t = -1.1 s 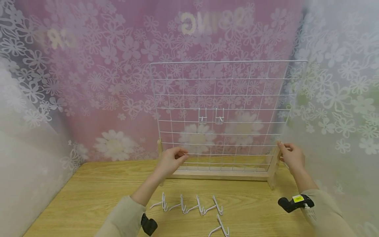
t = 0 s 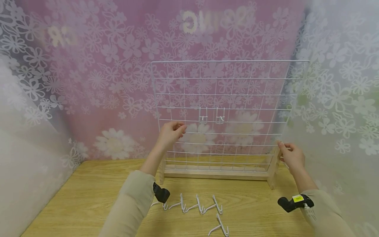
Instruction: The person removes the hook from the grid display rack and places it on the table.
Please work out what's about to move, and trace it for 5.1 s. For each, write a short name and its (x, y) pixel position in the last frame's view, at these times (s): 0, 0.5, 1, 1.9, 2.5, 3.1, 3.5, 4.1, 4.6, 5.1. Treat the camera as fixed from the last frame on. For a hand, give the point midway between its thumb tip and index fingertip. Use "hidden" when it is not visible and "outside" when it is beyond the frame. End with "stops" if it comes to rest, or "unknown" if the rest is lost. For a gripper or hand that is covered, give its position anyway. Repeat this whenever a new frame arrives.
white metal hook: (204, 117) (204, 117) (204, 117) (205, 116) (207, 115) (199, 123) (196, 130) (197, 139) (200, 150) (198, 158)
left hand: (190, 126) (196, 117) (208, 115) (210, 116) (213, 116) (204, 124) (199, 132) (196, 144) (200, 154) (198, 161)

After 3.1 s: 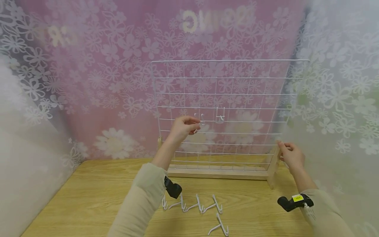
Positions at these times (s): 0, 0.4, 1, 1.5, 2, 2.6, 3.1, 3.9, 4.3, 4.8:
white metal hook: (199, 123) (196, 130) (197, 139) (200, 150) (198, 158) (197, 169) (196, 181) (197, 201) (198, 212) (198, 220)
left hand: (204, 124) (199, 132) (196, 143) (200, 154) (198, 161) (197, 171) (196, 184) (197, 203) (197, 213) (197, 220)

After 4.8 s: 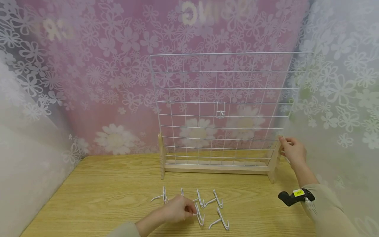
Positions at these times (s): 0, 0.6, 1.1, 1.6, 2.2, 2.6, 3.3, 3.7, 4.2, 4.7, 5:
left hand: (198, 215) (200, 217) (200, 218) (199, 218) (199, 206) (197, 193) (198, 174) (200, 162) (205, 147) (212, 132) (215, 125)

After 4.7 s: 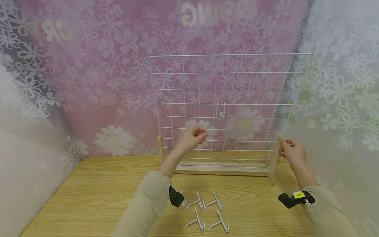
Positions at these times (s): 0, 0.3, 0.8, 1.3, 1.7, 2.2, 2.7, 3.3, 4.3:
white metal hook: (221, 113) (221, 113) (221, 113) (221, 113) (222, 112) (222, 112) (220, 110) (211, 119) (195, 131)
left hand: (212, 134) (215, 126) (218, 119) (226, 112) (228, 113) (227, 114) (224, 113) (215, 121) (198, 135)

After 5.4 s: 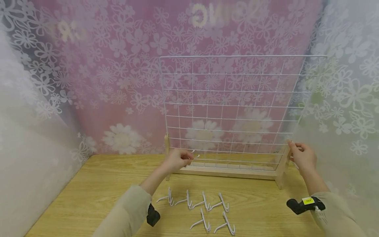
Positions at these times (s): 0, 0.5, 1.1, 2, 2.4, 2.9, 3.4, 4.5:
white metal hook: (194, 155) (191, 160) (184, 167) (181, 180) (180, 188) (181, 201) (181, 211) (180, 215)
left hand: (196, 160) (193, 164) (186, 171) (181, 185) (180, 193) (181, 202) (180, 211) (181, 217)

